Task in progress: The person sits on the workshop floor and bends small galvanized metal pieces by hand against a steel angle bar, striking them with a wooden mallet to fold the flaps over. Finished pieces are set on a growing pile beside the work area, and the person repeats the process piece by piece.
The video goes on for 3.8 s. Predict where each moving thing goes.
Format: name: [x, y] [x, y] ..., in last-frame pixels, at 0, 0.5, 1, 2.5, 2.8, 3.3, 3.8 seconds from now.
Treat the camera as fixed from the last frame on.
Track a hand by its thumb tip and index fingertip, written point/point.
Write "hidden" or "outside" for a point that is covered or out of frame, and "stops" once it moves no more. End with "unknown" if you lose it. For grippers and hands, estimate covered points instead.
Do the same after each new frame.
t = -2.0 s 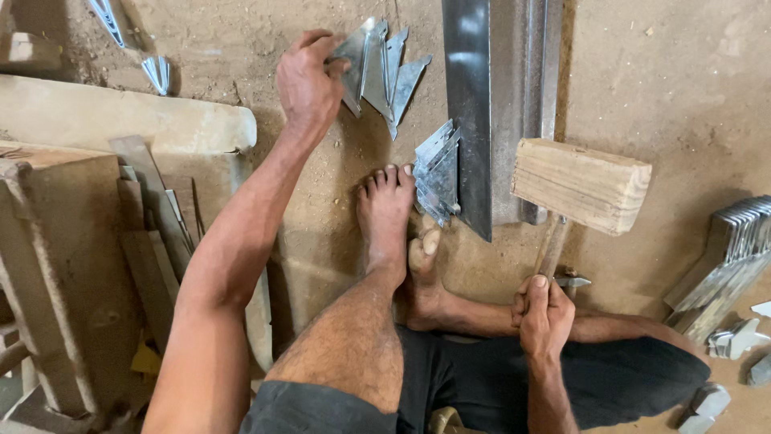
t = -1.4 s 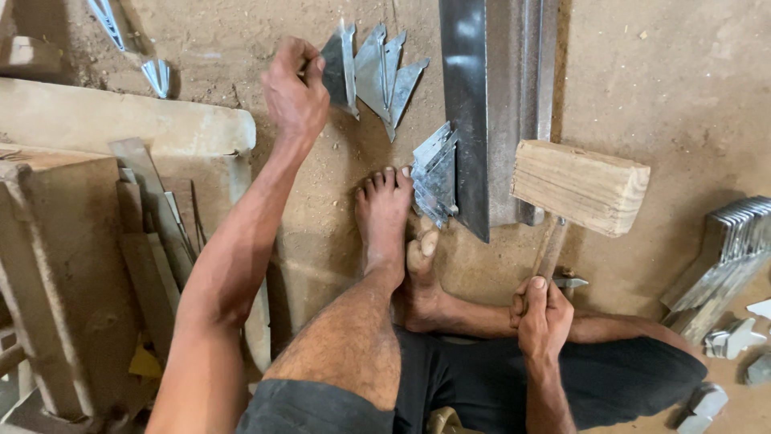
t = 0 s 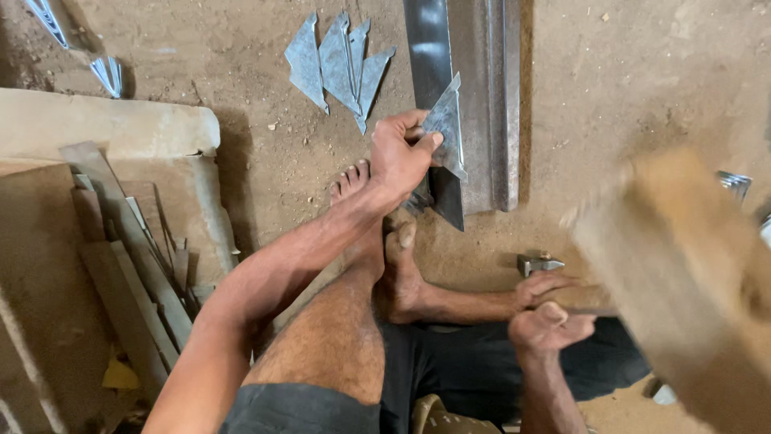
wooden mallet: [681, 283] [531, 145] [625, 208] [553, 148] [595, 162] [648, 262] [572, 150]
triangular galvanized metal piece: [304, 63] [304, 63] [304, 63] [445, 128] stops
right hand: [558, 303]/[538, 285] [517, 250]/[512, 267] [533, 252]/[515, 270] [519, 243]/[503, 263] [535, 263]/[517, 276] [532, 267]/[518, 263] [517, 246]/[513, 253]

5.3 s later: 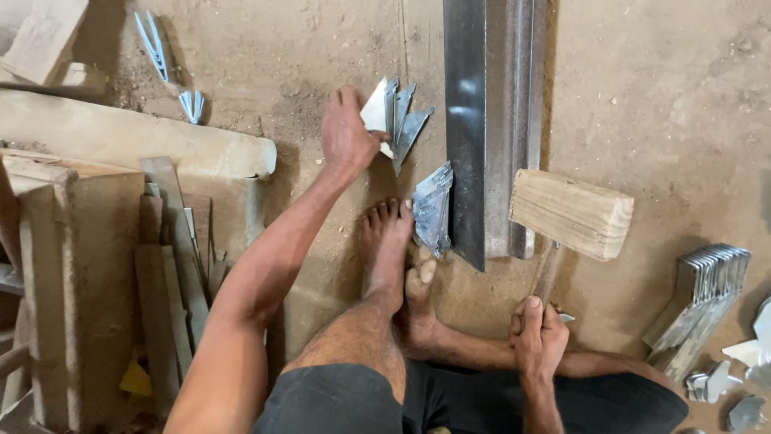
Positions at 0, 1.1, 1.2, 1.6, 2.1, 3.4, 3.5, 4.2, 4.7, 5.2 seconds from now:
wooden mallet: [570, 213] [685, 348] [567, 264] [557, 201] [560, 212] [563, 203] [555, 200] [650, 275] [515, 208] [672, 289]
triangular galvanized metal piece: [376, 111] [469, 181] [469, 180] [469, 182] [472, 182] hidden hidden hidden hidden hidden
triangular galvanized metal piece: hidden [377, 114] [377, 114] [377, 114] [377, 114] [445, 159] [465, 178] [468, 184] stops
left hand: [387, 135]/[358, 102] [463, 188]/[464, 168] [463, 186]/[461, 165] [462, 187]/[459, 167] [464, 187]/[463, 167] [442, 169]/[442, 153] [457, 186]/[460, 172] [463, 189]/[468, 173] stops
right hand: [535, 298]/[519, 315] [556, 334]/[544, 321] [516, 310]/[523, 311] [529, 300]/[525, 309] [526, 287]/[525, 301] [530, 293]/[517, 311] [526, 287]/[514, 305] [551, 323]/[535, 322] [530, 304]/[520, 312] [536, 299]/[532, 309]

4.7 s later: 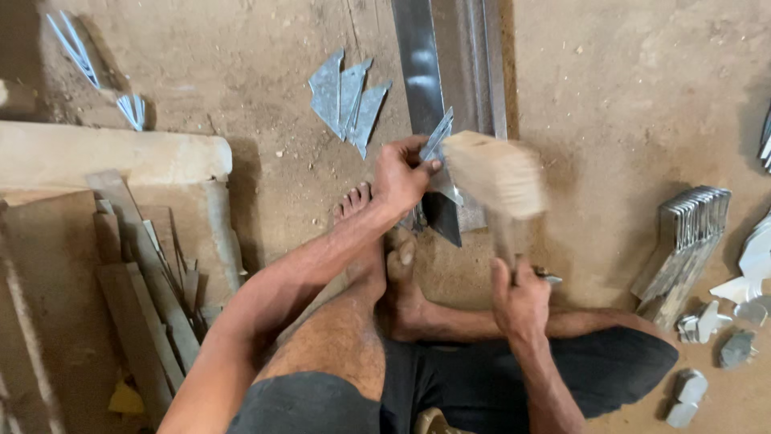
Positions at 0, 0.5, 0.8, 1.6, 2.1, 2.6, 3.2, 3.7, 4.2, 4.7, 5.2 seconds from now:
wooden mallet: [494, 175] [655, 238] [609, 176] [545, 178] [537, 178] [525, 166] [493, 177] [611, 222] [518, 163] [586, 166] [546, 176]
triangular galvanized metal piece: [440, 152] [445, 155] [442, 176] hidden hidden hidden hidden hidden hidden hidden hidden
triangular galvanized metal piece: [325, 90] [325, 90] [325, 90] [334, 94] [295, 84] [437, 154] [436, 152] [442, 154] [441, 154] [443, 171] hidden
triangular galvanized metal piece: [351, 93] [351, 93] [351, 93] [325, 90] [309, 88] [295, 101] [295, 101] [295, 101] [295, 101] [295, 101] [304, 89]
left hand: [438, 163]/[440, 144] [440, 162]/[442, 144] [437, 177]/[435, 160] [327, 106]/[318, 93] [283, 79]/[277, 70] [433, 161]/[434, 146] [434, 163]/[431, 143] [439, 163]/[442, 147] [436, 165]/[435, 149] [441, 177]/[440, 158] [309, 117]/[285, 79]
right hand: [517, 270]/[509, 279] [523, 265]/[521, 275] [548, 268]/[531, 282] [521, 266]/[509, 288] [517, 266]/[507, 287] [510, 259]/[503, 278] [509, 264]/[517, 272] [530, 280]/[527, 278] [519, 265]/[520, 275] [543, 261]/[528, 279] [524, 266]/[512, 288]

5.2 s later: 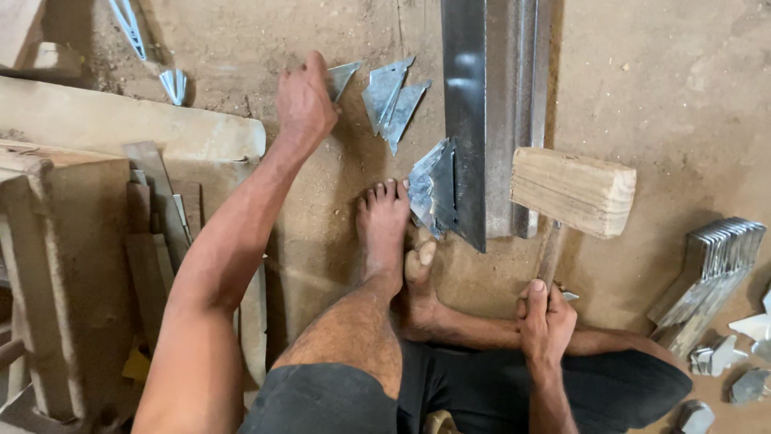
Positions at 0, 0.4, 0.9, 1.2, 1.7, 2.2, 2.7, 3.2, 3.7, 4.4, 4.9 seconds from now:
wooden mallet: [572, 192] [566, 196] [554, 178] [707, 333] [510, 189] [640, 234] [568, 160] [590, 192] [576, 180] [515, 174] [630, 221]
triangular galvanized metal piece: [337, 81] [382, 102] [463, 155] [466, 156] [464, 151] [466, 154] [468, 153] hidden hidden hidden hidden
triangular galvanized metal piece: [383, 92] [383, 92] [383, 92] [383, 92] [383, 92] [383, 92] [383, 92] [384, 86] [462, 157] [468, 145] [470, 151]
left hand: [339, 109]/[319, 69] [362, 111]/[366, 106] [456, 167]/[459, 154] [461, 163]/[461, 147] [460, 163]/[459, 147] [462, 160]/[465, 145] [465, 163]/[467, 151] [382, 109]/[380, 64] [449, 155]/[450, 135] [459, 156]/[463, 142] [459, 154]/[464, 140]
right hand: [540, 280]/[524, 301] [534, 283]/[519, 303] [530, 274]/[516, 294] [600, 330]/[564, 309] [520, 281]/[525, 290] [543, 285]/[530, 284] [534, 259]/[530, 274] [550, 278]/[532, 295] [539, 274]/[524, 296] [526, 273]/[528, 281] [541, 281]/[536, 283]

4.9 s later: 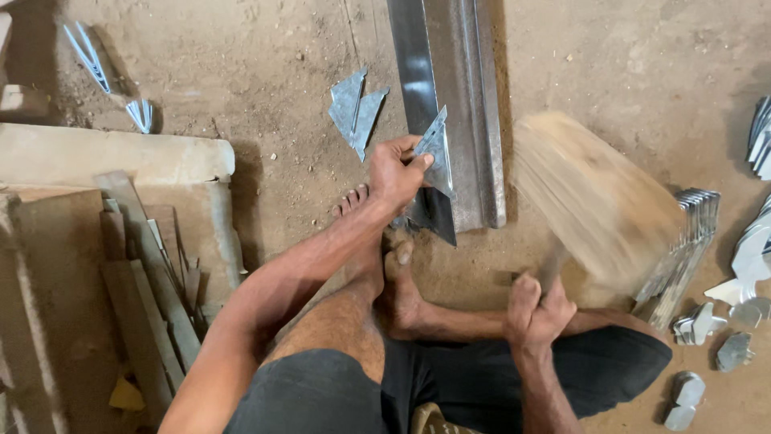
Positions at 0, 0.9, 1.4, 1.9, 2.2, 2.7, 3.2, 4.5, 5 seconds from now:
wooden mallet: [596, 203] [555, 153] [553, 180] [541, 181] [550, 186] [525, 171] [526, 173] [530, 150] [559, 180]
triangular galvanized metal piece: [435, 151] [439, 152] [424, 193] hidden hidden hidden hidden hidden hidden
triangular galvanized metal piece: [346, 102] [346, 102] [346, 102] [354, 94] [314, 71] [435, 156] [436, 156] [440, 154] [417, 189]
left hand: [429, 155]/[432, 142] [436, 158]/[434, 146] [412, 203]/[410, 180] [330, 102]/[333, 75] [313, 68]/[316, 60] [431, 158]/[434, 148] [432, 156]/[433, 142] [434, 157]/[433, 144] [410, 166]/[405, 141]
right hand: [521, 270]/[517, 273] [522, 245]/[518, 265] [527, 267]/[513, 286] [520, 267]/[506, 285] [523, 270]/[510, 289] [511, 261]/[501, 281] [510, 270]/[514, 270] [513, 254]/[511, 269] [532, 264]/[518, 283]

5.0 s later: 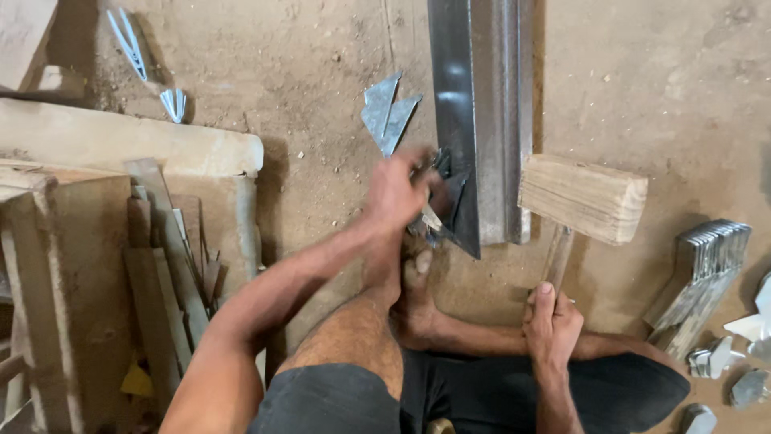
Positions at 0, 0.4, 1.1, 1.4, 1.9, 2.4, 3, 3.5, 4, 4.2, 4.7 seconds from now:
wooden mallet: [582, 199] [567, 197] [543, 183] [701, 308] [547, 218] [641, 227] [587, 171] [573, 212] [576, 211] [590, 212] [535, 180]
triangular galvanized metal piece: [378, 106] [384, 98] [460, 166] [462, 164] [465, 163] [466, 165] [465, 165] [432, 209] hidden hidden hidden
triangular galvanized metal piece: [399, 121] [399, 121] [399, 121] [399, 121] [399, 121] [399, 121] [399, 121] [399, 121] [401, 120] [406, 131] [460, 160]
left hand: [432, 173]/[429, 148] [371, 109]/[367, 71] [452, 168]/[453, 148] [454, 167]/[456, 149] [455, 167]/[455, 149] [457, 168]/[455, 151] [460, 166]/[458, 150] [430, 220]/[438, 196] [379, 131]/[382, 97] [398, 134]/[394, 106] [454, 164]/[455, 149]
right hand: [548, 282]/[531, 299] [537, 283]/[521, 304] [526, 277]/[514, 298] [590, 328]/[552, 312] [518, 289]/[522, 294] [548, 287]/[531, 297] [540, 266]/[528, 287] [538, 282]/[531, 303] [540, 280]/[529, 299] [549, 291]/[536, 305] [517, 271]/[510, 288]

